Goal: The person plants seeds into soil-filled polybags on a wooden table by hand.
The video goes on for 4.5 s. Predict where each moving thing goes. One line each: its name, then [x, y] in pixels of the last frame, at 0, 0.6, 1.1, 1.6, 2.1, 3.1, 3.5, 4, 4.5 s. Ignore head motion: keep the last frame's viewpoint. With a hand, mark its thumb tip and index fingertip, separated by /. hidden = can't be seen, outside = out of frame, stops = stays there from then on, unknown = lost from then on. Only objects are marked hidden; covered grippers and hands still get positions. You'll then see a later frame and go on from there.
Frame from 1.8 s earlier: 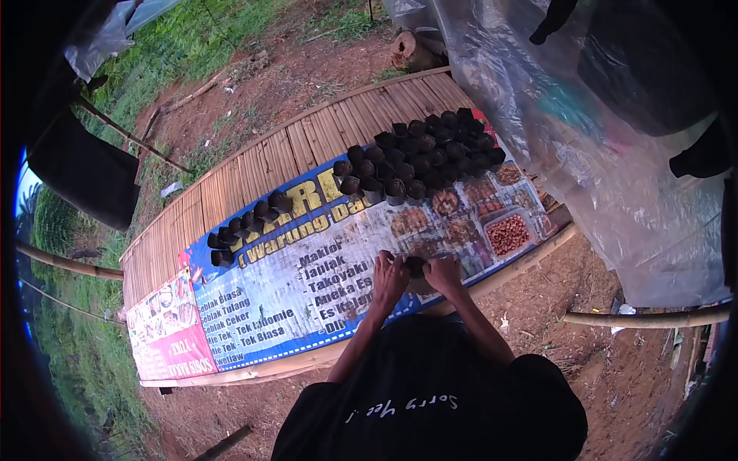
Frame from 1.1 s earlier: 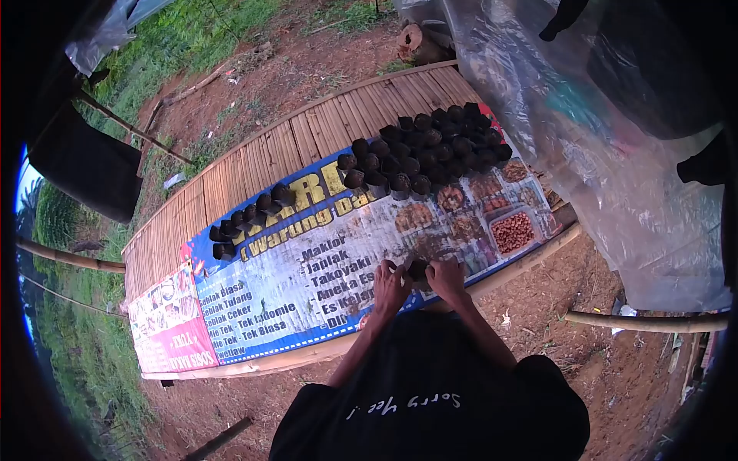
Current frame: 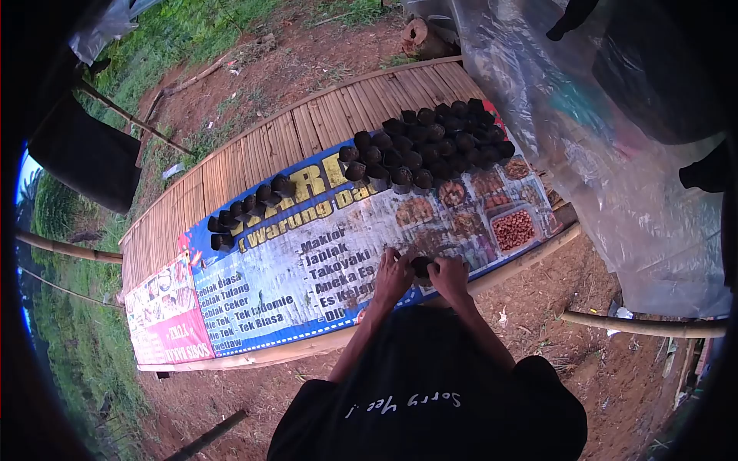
right hand: [430, 265]/[437, 267] [427, 269]/[438, 268] [430, 268]/[438, 268] [430, 257]/[437, 255] [429, 267]/[438, 261] [432, 265]/[441, 263] [434, 264]/[440, 265] [436, 259]/[442, 259] [430, 274]/[428, 248]

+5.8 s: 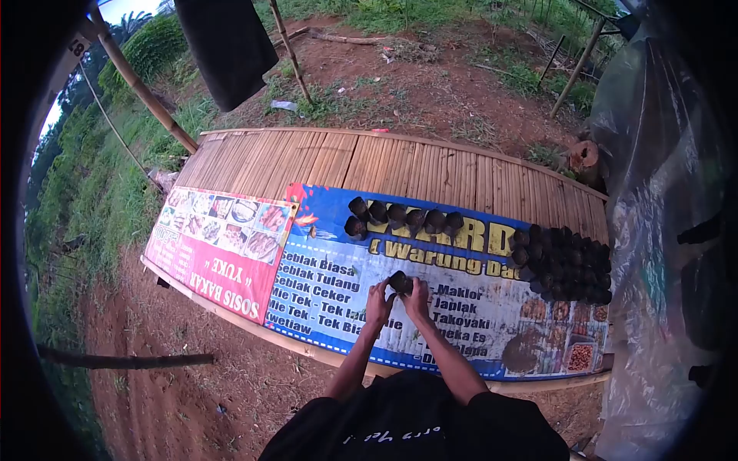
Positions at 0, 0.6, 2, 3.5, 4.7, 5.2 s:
black soil-filled polybag: [399, 282] [378, 238] [370, 230] stops
black soil-filled polybag: [603, 296] [603, 296] [603, 296] [603, 315] [543, 348] [537, 349]
left hand: [394, 297]/[387, 279] [376, 258]/[367, 242] [484, 350]/[481, 346] [515, 346]/[509, 341] [537, 347]/[532, 347] [531, 349]/[525, 348]
right hand: [397, 293]/[409, 278] [378, 248]/[389, 242] [522, 358]/[534, 346] [609, 316]/[606, 316] [547, 348]/[548, 343] [542, 349]/[543, 348]

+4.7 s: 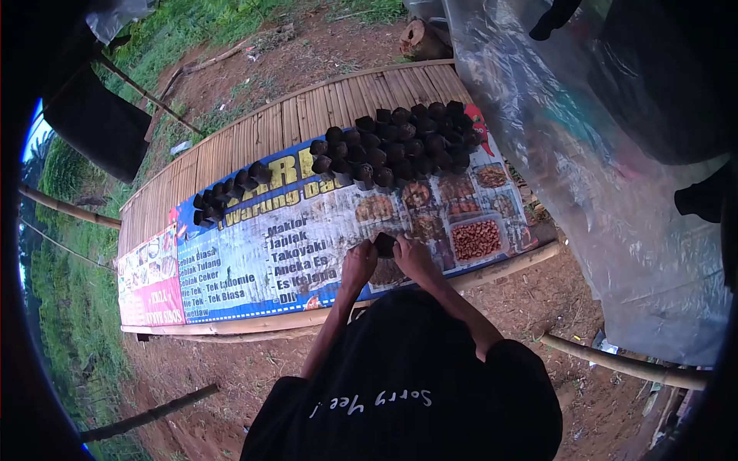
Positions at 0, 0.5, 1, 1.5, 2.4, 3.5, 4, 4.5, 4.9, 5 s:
black soil-filled polybag: [385, 245] [386, 250] [383, 249] [386, 252] [382, 255] stops
small wooden stick: hidden hidden hidden [409, 222] [390, 248] [390, 249] [388, 248] [387, 251] [384, 248] [381, 248]
left hand: [373, 248]/[370, 250] [373, 252]/[370, 254] [373, 252]/[370, 255] [369, 254]/[366, 253] [388, 268]/[379, 244] stops
right hand: [395, 245]/[398, 239] [395, 248]/[401, 246] [394, 248]/[399, 249] [404, 228]/[408, 227] [388, 250]/[387, 242] [385, 250]/[392, 240] [383, 248]/[388, 244] stops

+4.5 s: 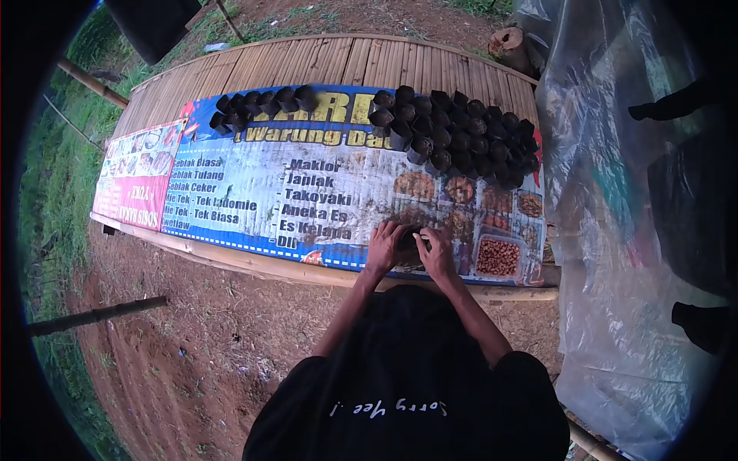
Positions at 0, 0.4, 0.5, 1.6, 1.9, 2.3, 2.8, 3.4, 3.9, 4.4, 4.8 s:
small wooden stick: [421, 236] [421, 232] [420, 230] [421, 236] [422, 237] [421, 234] [423, 235] [425, 234] [450, 208] [443, 212] [443, 212]
left hand: [411, 249]/[409, 223] [410, 249]/[408, 226] [410, 249]/[407, 226] [411, 250]/[408, 225] [410, 251]/[407, 226] [409, 250]/[407, 226] [408, 248]/[407, 226] [409, 249]/[406, 226] [396, 259]/[394, 224] [387, 250]/[392, 226] [389, 241]/[396, 221]
right hand: [417, 235]/[422, 233] [417, 234]/[422, 232] [417, 231]/[423, 229] [415, 238]/[420, 234] [416, 238]/[421, 234] [417, 237]/[421, 233] [417, 236]/[420, 232] [419, 236]/[422, 232] [446, 215]/[466, 201] [504, 250]/[510, 245] [507, 250]/[513, 248]

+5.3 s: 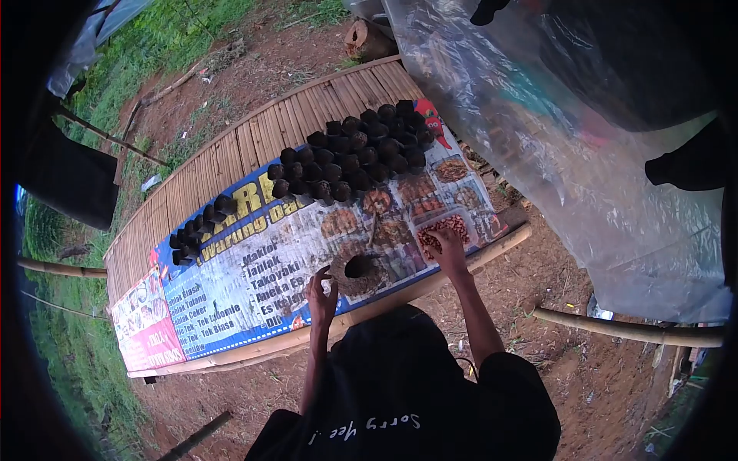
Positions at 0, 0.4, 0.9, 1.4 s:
small reddish seed: hidden [440, 236] [424, 241] [361, 265]
left hand: [335, 283]/[328, 268] [338, 281]/[332, 267] [333, 275]/[330, 261] [345, 280]/[344, 257]
right hand: [432, 245]/[433, 234] [438, 236]/[439, 228] [424, 244]/[425, 240] [362, 269]/[362, 263]

